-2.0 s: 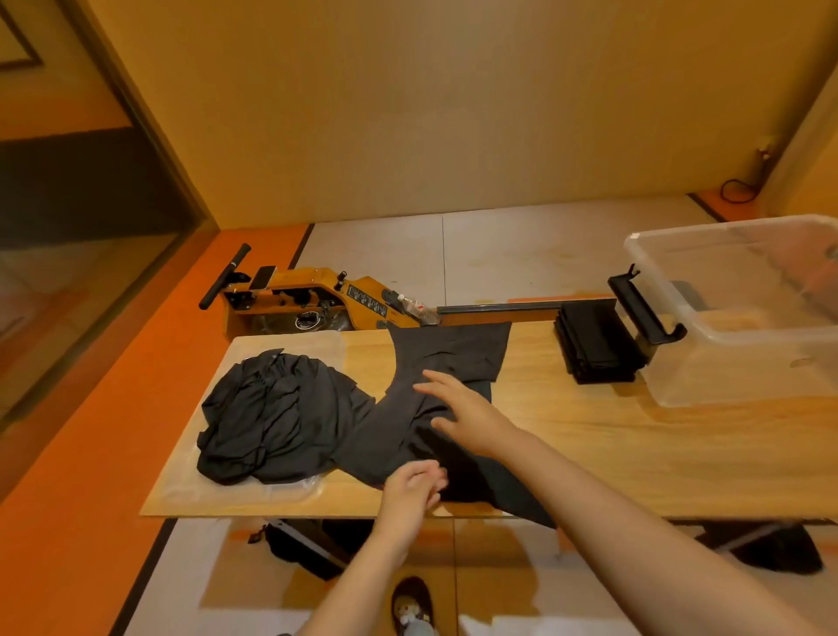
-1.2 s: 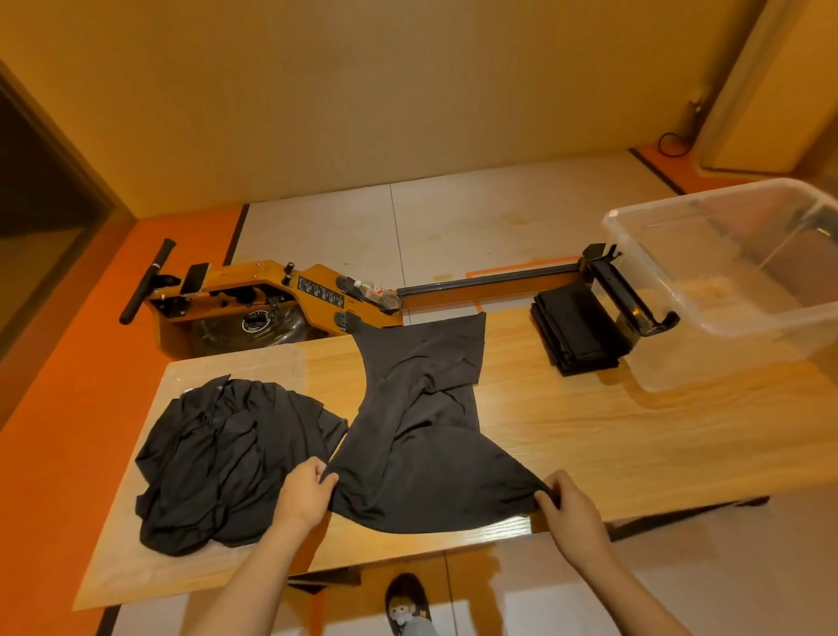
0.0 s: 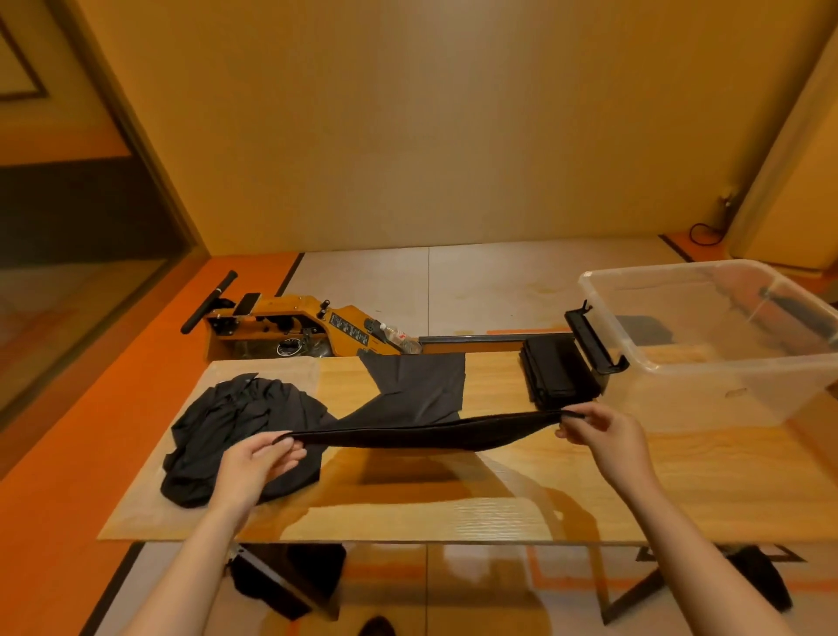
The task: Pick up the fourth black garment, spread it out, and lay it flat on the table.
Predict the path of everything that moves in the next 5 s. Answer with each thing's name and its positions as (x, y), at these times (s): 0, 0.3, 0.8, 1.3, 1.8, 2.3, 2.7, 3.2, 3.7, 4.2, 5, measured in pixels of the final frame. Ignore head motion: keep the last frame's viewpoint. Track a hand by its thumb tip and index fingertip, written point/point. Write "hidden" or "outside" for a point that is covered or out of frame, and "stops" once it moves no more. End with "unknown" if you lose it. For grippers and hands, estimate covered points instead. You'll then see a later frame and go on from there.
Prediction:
black sleeveless top: (419, 417) (433, 374) (412, 264) (407, 159) (399, 191) (420, 400) (425, 464) (431, 497) (432, 490) (423, 425) (426, 416)
left hand: (287, 443)/(294, 434) (277, 359)/(280, 355) (258, 166)/(261, 167) (253, 36)/(257, 32) (236, 132)/(245, 126) (277, 440)/(283, 437) (265, 565)/(273, 552) (263, 598)/(268, 598) (271, 532)/(279, 527) (313, 373)/(308, 384) (379, 489)/(366, 459)
right hand: (567, 419)/(560, 412) (582, 310)/(572, 306) (547, 135)/(540, 136) outside (560, 117)/(552, 109) (587, 393)/(573, 384) (609, 501)/(592, 488) (643, 569)/(629, 566) (610, 506)/(597, 505) (523, 340)/(521, 341) (488, 461)/(497, 426)

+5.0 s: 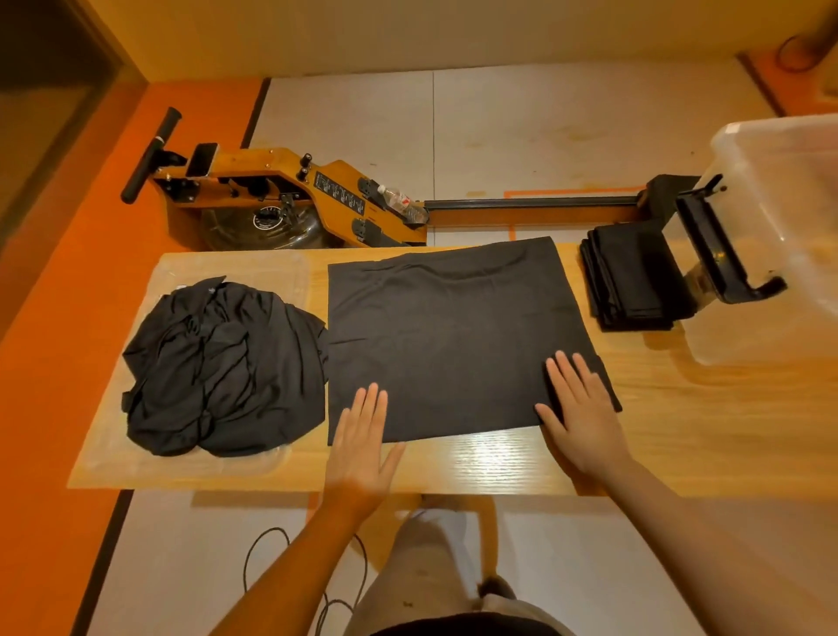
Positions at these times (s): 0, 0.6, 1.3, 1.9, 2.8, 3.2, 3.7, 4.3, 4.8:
black sleeveless top: (458, 344) (471, 406) (498, 411) (435, 309) (484, 366) (483, 379) (474, 392) (489, 405) (478, 344)
left hand: (403, 435)/(382, 394) (325, 537)/(369, 472) (242, 304)/(260, 287) outside (462, 414)/(440, 393) (456, 453)/(433, 395) (355, 527)/(411, 462) (393, 484)/(399, 495) (411, 284)/(411, 298)
right hand: (538, 401)/(552, 358) (617, 525)/(586, 457) (766, 316)/(747, 310) (673, 311)/(653, 321) (544, 433)/(545, 398) (508, 518)/(527, 437) (598, 542)/(543, 464) (601, 490)/(590, 483) (562, 299)/(573, 293)

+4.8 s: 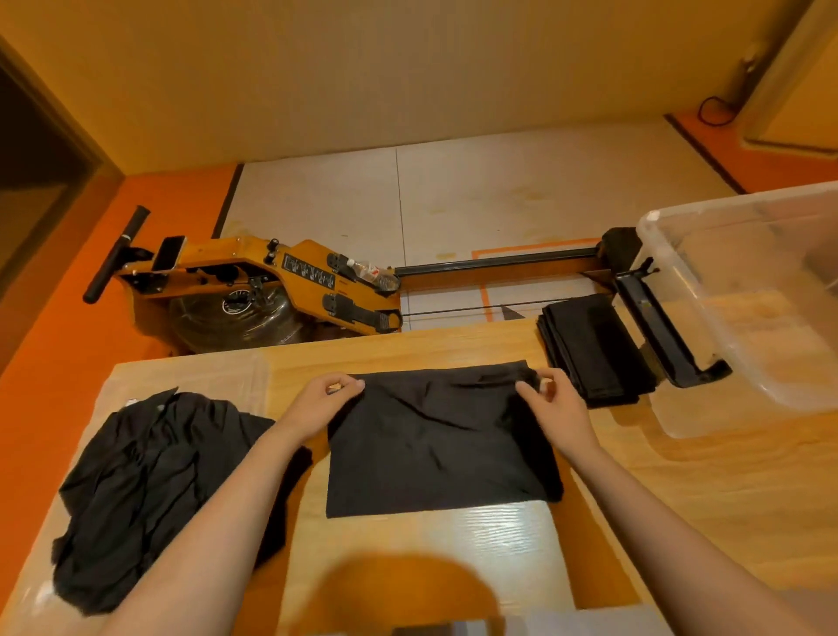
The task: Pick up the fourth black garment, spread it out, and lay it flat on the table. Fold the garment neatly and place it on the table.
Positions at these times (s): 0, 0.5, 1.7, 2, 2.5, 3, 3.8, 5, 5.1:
black sleeveless top: (439, 439) (437, 429) (420, 448) (428, 453) (437, 466) (447, 515) (447, 469) (426, 462) (421, 463)
left hand: (366, 382)/(368, 396) (351, 372)/(353, 370) (405, 446)/(388, 409) (416, 502)/(416, 455) outside/(426, 553) outside/(428, 595) (390, 418)/(392, 431) (410, 468)/(410, 425) (392, 444)/(397, 412)
right hand: (518, 385)/(529, 376) (532, 369)/(536, 361) (457, 491)/(460, 445) (472, 530)/(481, 486) (476, 624)/(474, 535) (526, 627)/(493, 590) (490, 417)/(492, 427) (443, 471)/(449, 442) (441, 460)/(447, 449)

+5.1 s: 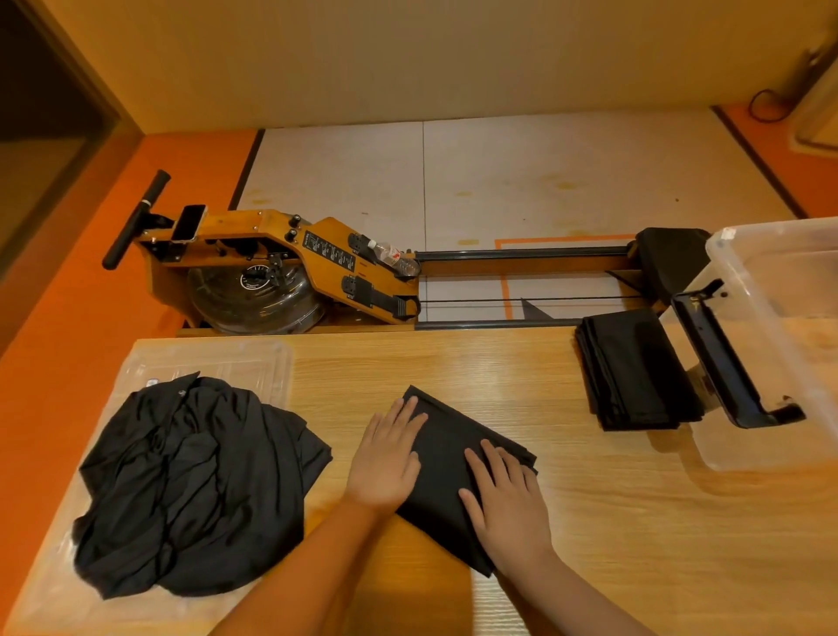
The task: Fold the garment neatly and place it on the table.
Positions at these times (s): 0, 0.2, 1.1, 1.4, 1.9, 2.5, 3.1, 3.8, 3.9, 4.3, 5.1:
black sleeveless top: (445, 475) (439, 473) (434, 469) (448, 470) (443, 485) (453, 544) (464, 551) (465, 531) (468, 536) (463, 530) (477, 519)
left hand: (416, 453)/(421, 417) (405, 417)/(401, 395) (403, 390)/(397, 383) (439, 496)/(430, 451) (444, 529)/(435, 473) outside/(438, 584) (422, 531)/(427, 532) (425, 488)/(405, 476) (427, 482)/(414, 454) (444, 527)/(437, 485) (460, 517)/(440, 482)
right hand: (468, 477)/(472, 462) (468, 457)/(476, 439) (459, 452)/(463, 415) (468, 479)/(463, 443) (447, 579)/(451, 512) outside/(466, 599) (507, 527)/(504, 520) (517, 486)/(541, 495) (522, 483)/(532, 479) (487, 538)/(491, 493) (493, 517)/(489, 473)

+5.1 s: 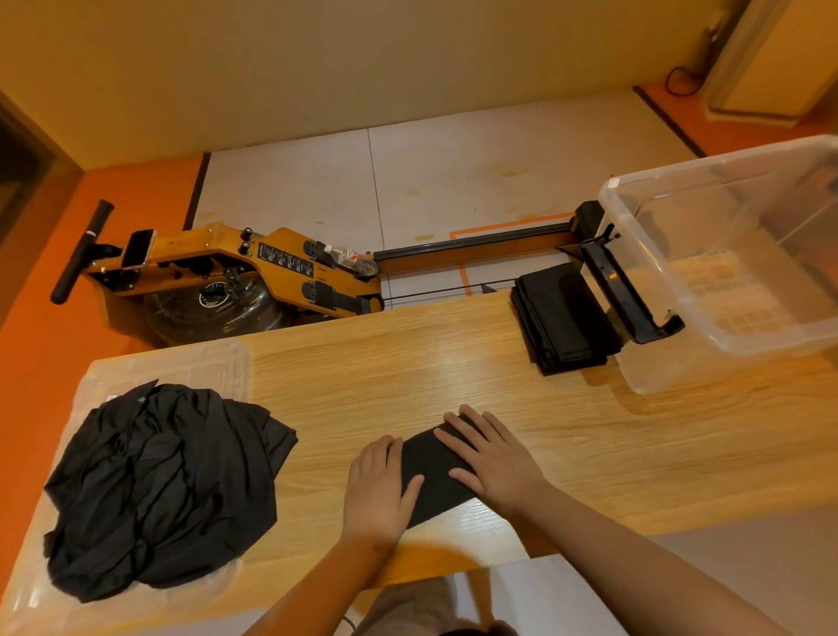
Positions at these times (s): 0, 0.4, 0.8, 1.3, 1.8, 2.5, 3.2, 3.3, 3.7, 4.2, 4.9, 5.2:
black sleeveless top: (439, 469) (466, 430) (478, 446) (467, 443) (466, 442) (485, 433) (486, 445) (484, 449) (503, 425) (558, 314) (571, 312) (570, 312)
left hand: (421, 468)/(403, 444) (451, 418)/(420, 382) (473, 389)/(459, 374) (444, 384)/(434, 387) (446, 393)/(434, 392) (447, 416)/(424, 418) (450, 434)/(439, 414) (450, 443)/(440, 418) (470, 415)/(475, 407) (542, 278)/(542, 262) (546, 277)/(550, 260) (540, 273)/(545, 256)
right hand: (452, 465)/(447, 429) (462, 469)/(464, 427) (498, 471)/(518, 472) (489, 455)/(506, 451) (488, 454)/(506, 455) (532, 437)/(542, 420) (524, 455)/(534, 434) (527, 459)/(532, 446) (547, 431)/(555, 422) (594, 337)/(617, 340) (573, 345)/(588, 348) (585, 343)/(593, 350)

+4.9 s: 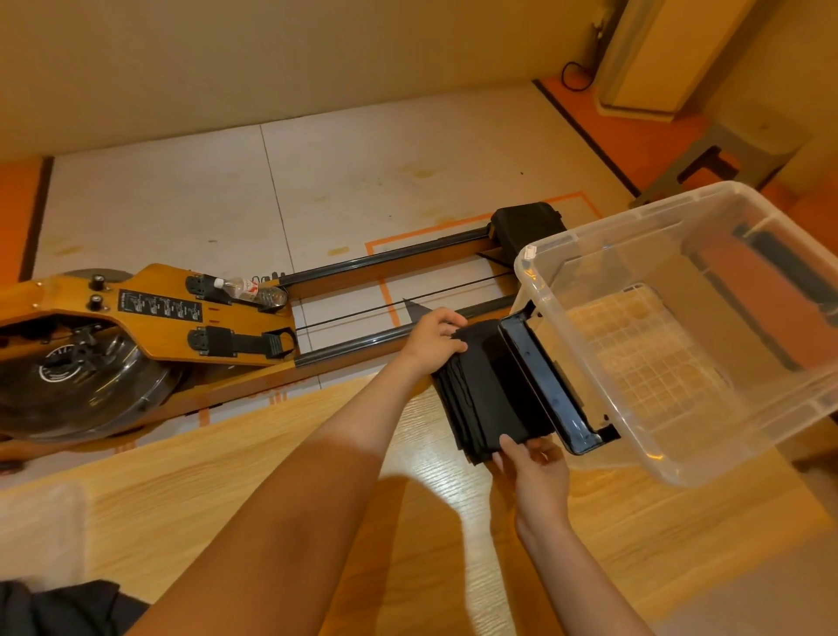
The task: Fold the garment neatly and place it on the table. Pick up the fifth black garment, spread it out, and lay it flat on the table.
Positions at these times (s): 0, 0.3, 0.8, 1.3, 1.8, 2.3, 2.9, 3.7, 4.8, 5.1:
crumpled pile of black clothing: (65, 611) (65, 611) (65, 611) (65, 611) (65, 611) (65, 611) outside outside outside outside
left hand: (464, 347)/(467, 326) (457, 346)/(460, 323) (500, 407)/(505, 364) (477, 389)/(476, 348) (364, 458)/(340, 404) outside outside outside outside/(65, 606) outside/(198, 614)
right hand: (501, 440)/(517, 441) (515, 438)/(523, 443) (460, 454)/(490, 399) (470, 470)/(500, 409) (400, 511)/(400, 449) outside/(81, 631) outside outside (227, 632)/outside (217, 631)/(208, 602)

